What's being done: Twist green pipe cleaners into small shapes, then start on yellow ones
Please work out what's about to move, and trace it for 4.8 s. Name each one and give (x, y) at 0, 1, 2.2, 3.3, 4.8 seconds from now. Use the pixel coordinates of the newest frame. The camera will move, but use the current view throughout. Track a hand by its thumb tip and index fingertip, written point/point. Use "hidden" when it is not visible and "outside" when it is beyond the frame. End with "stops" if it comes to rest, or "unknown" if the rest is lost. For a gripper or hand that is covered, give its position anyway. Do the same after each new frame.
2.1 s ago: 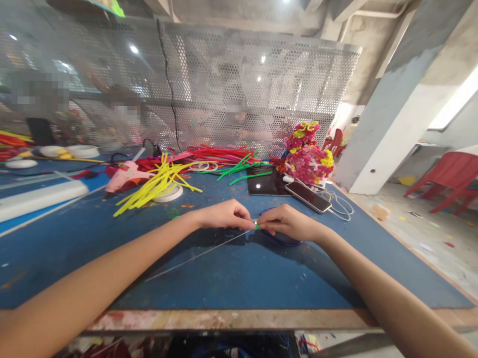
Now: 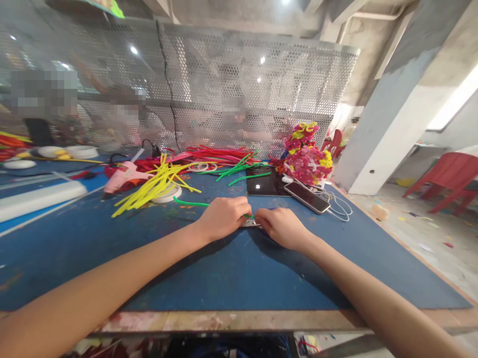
green pipe cleaner: (208, 206) (250, 221) (241, 209) (247, 213) (210, 212)
thin metal wire: hidden (213, 247) (242, 182) (202, 207) (225, 192)
left hand: (247, 216)/(248, 217) (249, 219)/(245, 223) (251, 214)/(263, 199) (254, 209)/(250, 219) (254, 211)/(250, 213)
right hand: (260, 219)/(260, 224) (258, 221)/(256, 228) (266, 201)/(267, 208) (259, 211)/(259, 215) (261, 211)/(259, 217)

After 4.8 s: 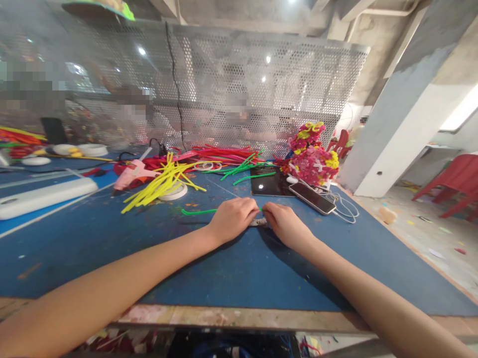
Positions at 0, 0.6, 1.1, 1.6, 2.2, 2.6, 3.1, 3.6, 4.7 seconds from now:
green pipe cleaner: (215, 211) (243, 207) (248, 217) (251, 215) (215, 196) (260, 205) (253, 202) (293, 180) (315, 181)
thin metal wire: (230, 192) (244, 188) (223, 237) (232, 213) (242, 188) (231, 187) (221, 186) hidden hidden
left hand: (259, 211)/(255, 213) (261, 205)/(255, 205) (261, 223)/(258, 223) (258, 219)/(256, 217) (259, 210)/(261, 209) (258, 204)/(256, 207) (243, 195)/(241, 197) (220, 186)/(219, 188) (262, 209)/(258, 202)
right hand: (266, 211)/(263, 217) (264, 203)/(265, 212) (264, 227)/(266, 234) (266, 222)/(263, 229) (269, 205)/(272, 211) (265, 205)/(265, 210) (267, 208)/(265, 212) (298, 186)/(297, 187) (272, 199)/(278, 202)

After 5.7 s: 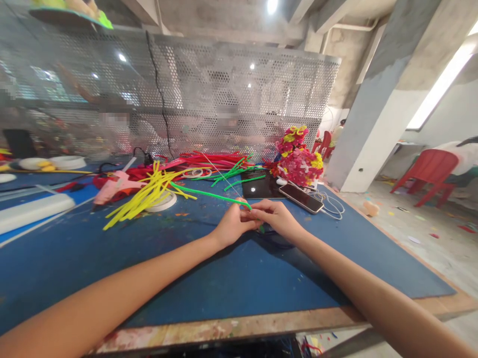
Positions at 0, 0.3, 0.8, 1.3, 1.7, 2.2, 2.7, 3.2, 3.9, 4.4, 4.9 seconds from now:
green pipe cleaner: (220, 198) (238, 173) (290, 179) (215, 216) (226, 201) (235, 195) (242, 187) (246, 190) (222, 196) (215, 216) (221, 205)
thin metal wire: (223, 177) (257, 167) (247, 178) (236, 190) (230, 178) (228, 182) (206, 209) (215, 194) (229, 191) (225, 190) (231, 191)
left hand: (265, 223)/(249, 209) (263, 219)/(258, 211) (261, 216)/(260, 214) (252, 204)/(250, 205) (252, 204)/(251, 204) (246, 200)/(246, 203) (253, 207)/(252, 211) (254, 206)/(255, 204) stops
right hand: (251, 212)/(248, 211) (257, 204)/(257, 208) (263, 198)/(269, 202) (254, 209)/(253, 215) (254, 205)/(256, 215) (256, 205)/(257, 209) (253, 220)/(257, 225) (258, 207)/(260, 212) (256, 211)/(259, 216) (257, 209)/(256, 213) (254, 208)/(256, 213)

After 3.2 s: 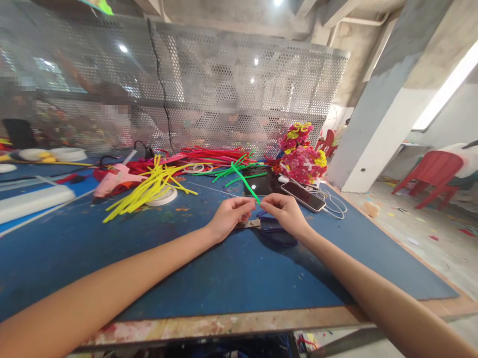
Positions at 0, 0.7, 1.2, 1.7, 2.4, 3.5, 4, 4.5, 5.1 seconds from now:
green pipe cleaner: (248, 186) (223, 192) (216, 212) (223, 200) (223, 198) (248, 189) (236, 188) (229, 181) (235, 174)
thin metal wire: (217, 190) (231, 187) (227, 186) (233, 187) (223, 189) (232, 193) hidden hidden (211, 192)

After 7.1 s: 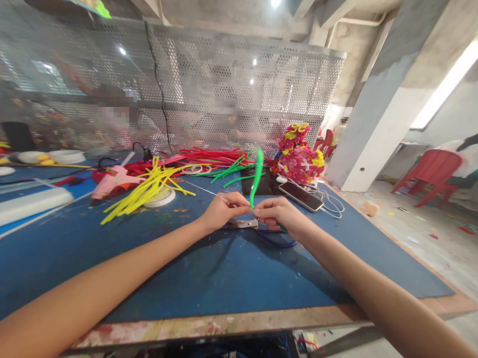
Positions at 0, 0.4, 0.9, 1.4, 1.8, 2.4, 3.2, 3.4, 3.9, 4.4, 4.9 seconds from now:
green pipe cleaner: (255, 188) (253, 186) (237, 184) (239, 192) (231, 239) (239, 195) (230, 188) (242, 241) (229, 234) (237, 225) (245, 217)
thin metal wire: (207, 191) (208, 199) (209, 190) (204, 203) (204, 211) (207, 206) (209, 201) (212, 210) (208, 202) (198, 233) (227, 228)
left hand: (253, 210)/(250, 210) (257, 216)/(257, 215) (248, 202)/(245, 205) (247, 207)/(245, 208) (251, 218)/(253, 219) (246, 204)/(243, 209) (253, 208)/(252, 208) (250, 216)/(254, 217) (253, 211)/(252, 209) (248, 216)/(245, 226) (245, 220)/(243, 224)
right hand: (256, 213)/(259, 219) (260, 218)/(263, 222) (252, 213)/(251, 216) (254, 212)/(252, 216) (257, 217)/(259, 219) (254, 210)/(252, 211) (254, 210)/(255, 212) (254, 215)/(256, 218) (252, 210)/(253, 212) (251, 223)/(253, 223) (251, 221)/(253, 223)

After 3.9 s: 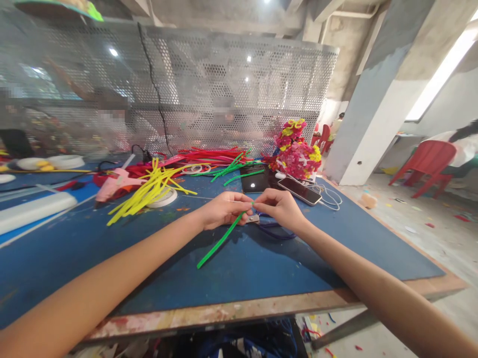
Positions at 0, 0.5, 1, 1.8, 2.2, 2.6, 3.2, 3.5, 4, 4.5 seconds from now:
green pipe cleaner: (232, 229) (240, 220) (247, 212) (253, 197) (251, 197) (252, 197) (291, 275) (288, 273) (286, 263) (284, 259)
thin metal wire: (211, 199) (202, 228) (230, 223) (230, 183) (227, 182) (208, 189) (269, 323) (248, 295) (239, 282) (239, 276)
blue-handled scissors: (259, 219) (259, 219) (259, 219) (259, 219) (259, 219) (259, 219) (258, 218) (261, 199) (268, 193) (268, 193)
left hand: (254, 206)/(253, 204) (249, 211)/(247, 220) (247, 215)/(245, 219) (251, 198)/(250, 202) (252, 197)/(252, 198) (251, 197)/(251, 198) (274, 283)/(282, 285) (277, 275)/(280, 274) (275, 265)/(274, 263) (275, 262)/(273, 260)
right hand: (253, 205)/(254, 207) (253, 217)/(254, 217) (253, 216)/(254, 217) (254, 200)/(260, 202) (252, 198)/(255, 200) (257, 199)/(250, 197) (270, 225)/(267, 216) (269, 205)/(270, 200) (274, 191)/(286, 186) (296, 187)/(310, 183)

